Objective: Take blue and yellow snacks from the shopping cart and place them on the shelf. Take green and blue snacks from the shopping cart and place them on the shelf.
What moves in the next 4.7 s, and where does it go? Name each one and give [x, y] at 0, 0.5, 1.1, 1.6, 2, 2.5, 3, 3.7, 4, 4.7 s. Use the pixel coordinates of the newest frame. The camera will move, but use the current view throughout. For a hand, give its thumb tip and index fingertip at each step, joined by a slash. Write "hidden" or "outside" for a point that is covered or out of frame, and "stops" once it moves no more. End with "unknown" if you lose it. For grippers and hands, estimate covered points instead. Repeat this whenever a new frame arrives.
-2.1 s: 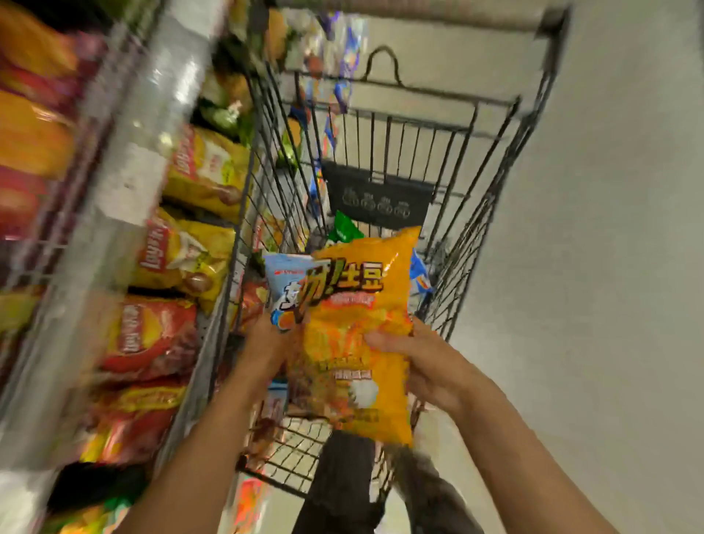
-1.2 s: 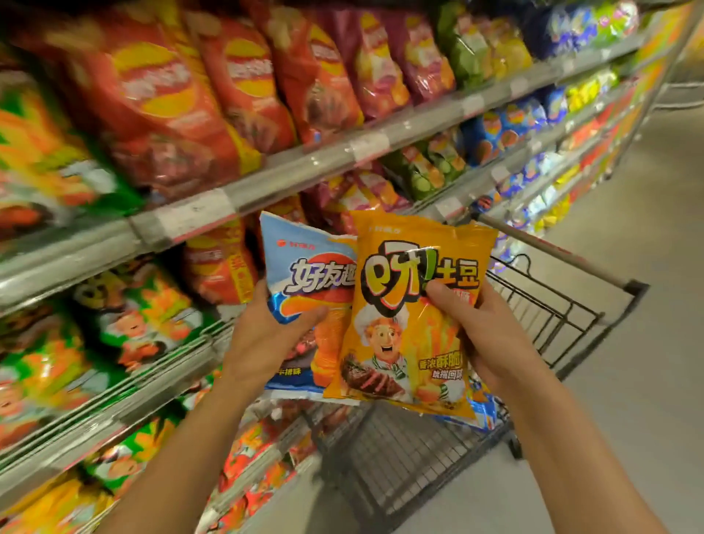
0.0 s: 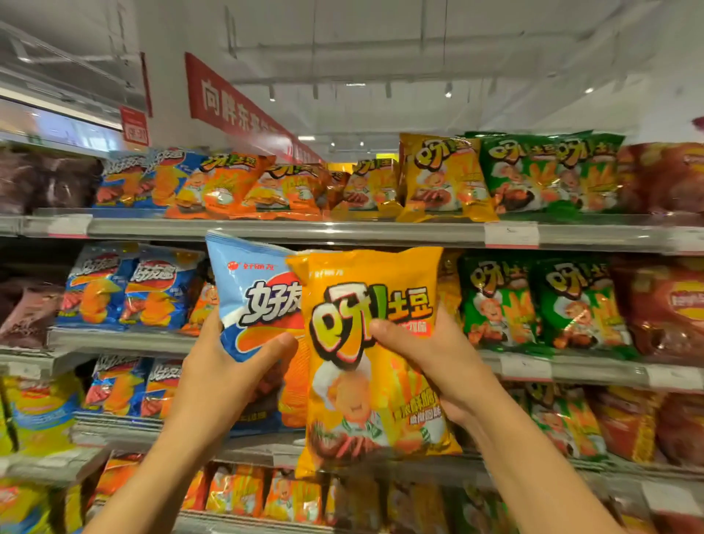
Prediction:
yellow potato snack bag: [372, 358] [343, 208] [367, 179] [362, 193] [355, 189] [355, 189] [355, 189] [355, 189] [355, 189] hidden
blue chip bag: [267, 333] [238, 205] [245, 167] [279, 188] [276, 194] [170, 188] [230, 197] [207, 187] [207, 187] hidden
left hand: [288, 334]/[261, 306] [273, 177]/[261, 174] [248, 139]/[239, 146] [263, 147]/[251, 156] [237, 151]/[225, 161] [92, 152]/[87, 163] [149, 172]/[148, 179] [168, 174]/[160, 145] [281, 232]/[286, 199] outside
right hand: [368, 334]/[388, 297] [349, 168]/[366, 154] [360, 148]/[378, 144] [354, 161]/[387, 134] [306, 162]/[319, 147] [165, 193]/[186, 179] [167, 201]/[191, 184] [184, 209]/[200, 176] [295, 240]/[322, 207] outside

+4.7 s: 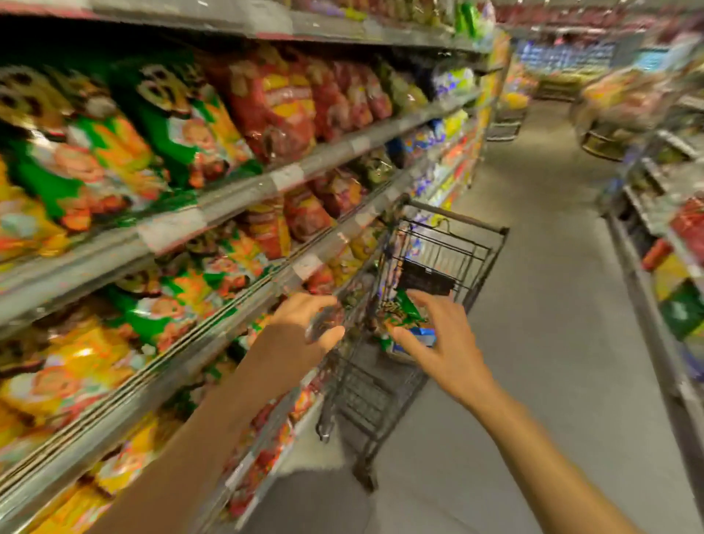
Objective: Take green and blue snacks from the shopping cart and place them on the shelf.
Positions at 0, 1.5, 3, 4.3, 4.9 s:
green potato snack bag: [403, 313] [400, 310] [375, 313] [386, 283] [311, 249]
blue chip bag: [416, 338] [416, 338] [398, 320] [411, 267] [335, 194]
left hand: [344, 328]/[340, 303] [393, 314]/[384, 298] [382, 312]/[358, 306] [394, 270]/[350, 264] [303, 178]/[145, 204]
right hand: [396, 329]/[407, 297] [411, 338]/[411, 336] [390, 315]/[394, 320] [413, 271]/[424, 254] [341, 194]/[344, 142]

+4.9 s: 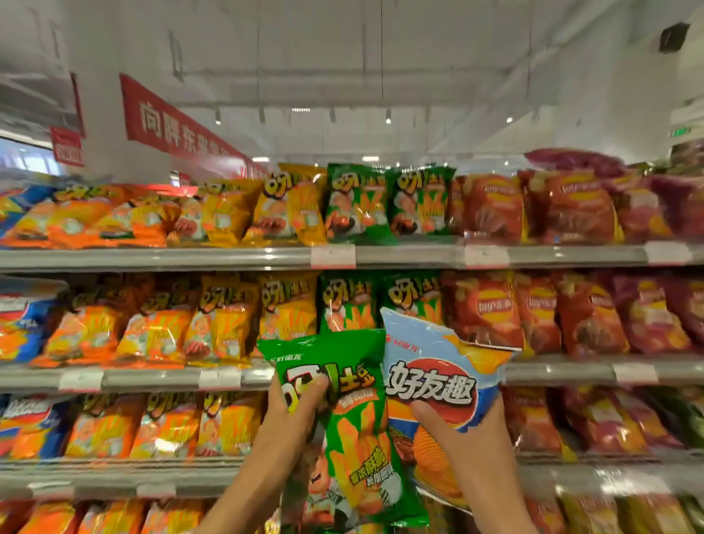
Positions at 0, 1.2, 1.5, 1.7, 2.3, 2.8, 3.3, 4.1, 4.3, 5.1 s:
green potato snack bag: [341, 429] [420, 206] [414, 218] [419, 219] [408, 205] stops
blue chip bag: [440, 407] [514, 212] [508, 211] [506, 210] [488, 214] [379, 210] [114, 202] outside outside outside
left hand: [328, 379]/[296, 359] [436, 171]/[413, 175] [432, 181]/[402, 196] [434, 176]/[391, 178] [437, 212]/[425, 181] [338, 213]/[327, 181] [81, 258]/[68, 224] outside outside outside
right hand: [412, 407]/[465, 367] [513, 190]/[525, 175] [509, 190]/[517, 175] [508, 189]/[517, 173] [489, 194]/[495, 175] [379, 192]/[384, 174] [97, 182]/[123, 165] outside outside outside

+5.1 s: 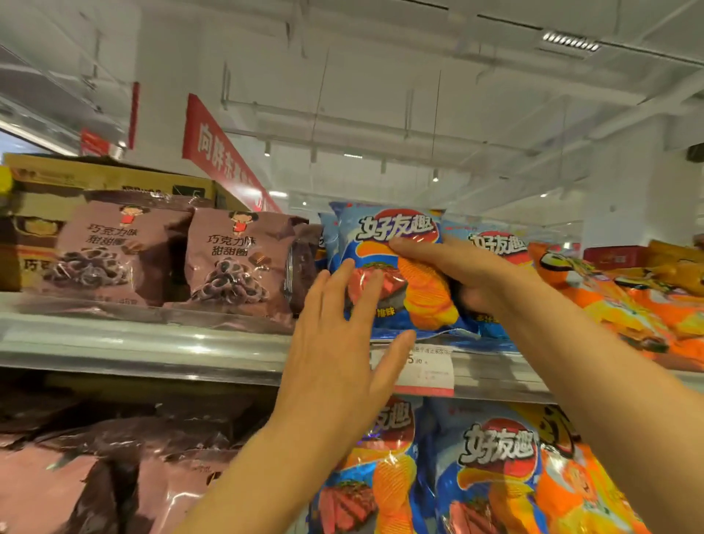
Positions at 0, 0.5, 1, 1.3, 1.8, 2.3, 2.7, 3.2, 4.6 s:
blue chip bag: [401, 273] [373, 280] [375, 283] stops
left hand: [412, 333]/[385, 271] [435, 363]/[414, 300] [442, 367]/[410, 310] [442, 371]/[411, 337] [489, 367]/[455, 322] [603, 370]/[564, 314] [647, 369]/[606, 323] [672, 386]/[619, 339] outside
right hand: [385, 246]/[399, 240] [387, 253]/[402, 237] [358, 265]/[364, 237] [418, 238]/[407, 230] [514, 254]/[496, 239] [472, 257]/[451, 242] [599, 287]/[572, 256] outside/[675, 305] outside

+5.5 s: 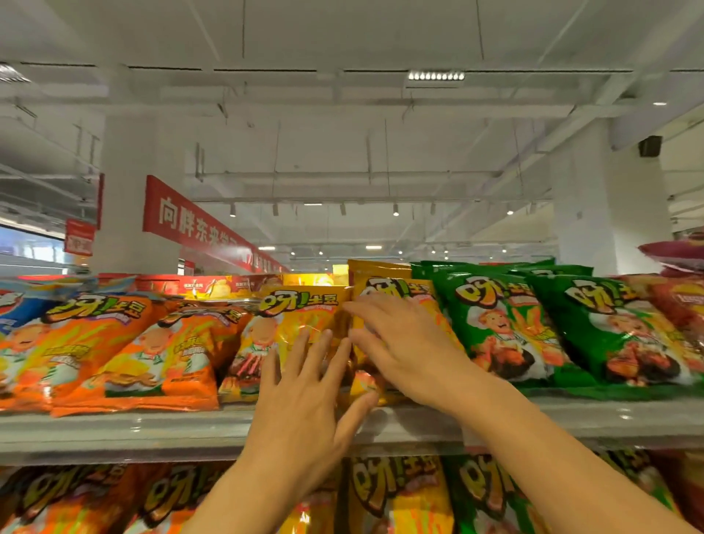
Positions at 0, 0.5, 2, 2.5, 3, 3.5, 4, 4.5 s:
left hand: [374, 392]/[352, 332] [360, 422]/[356, 358] outside outside outside outside outside outside
right hand: [351, 325]/[341, 301] [324, 296]/[324, 288] outside outside [372, 508]/[395, 464] outside/[257, 509] outside outside

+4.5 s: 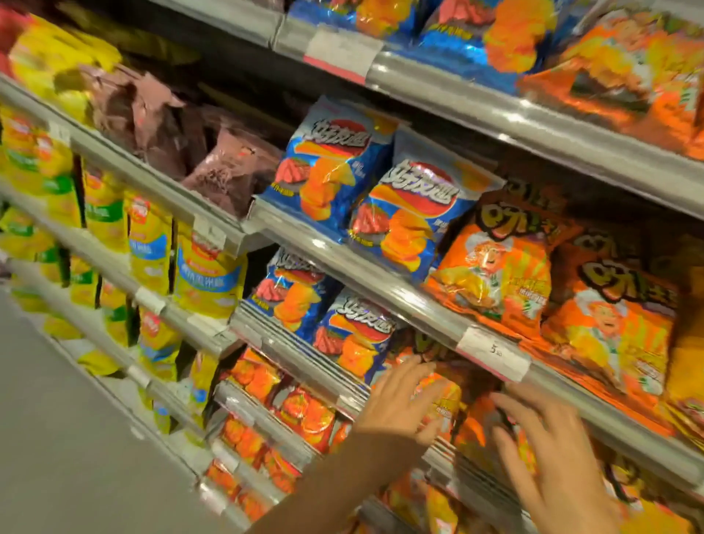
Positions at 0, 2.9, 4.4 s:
left hand: [434, 425]/[436, 384] outside outside
right hand: [494, 423]/[492, 403] outside outside

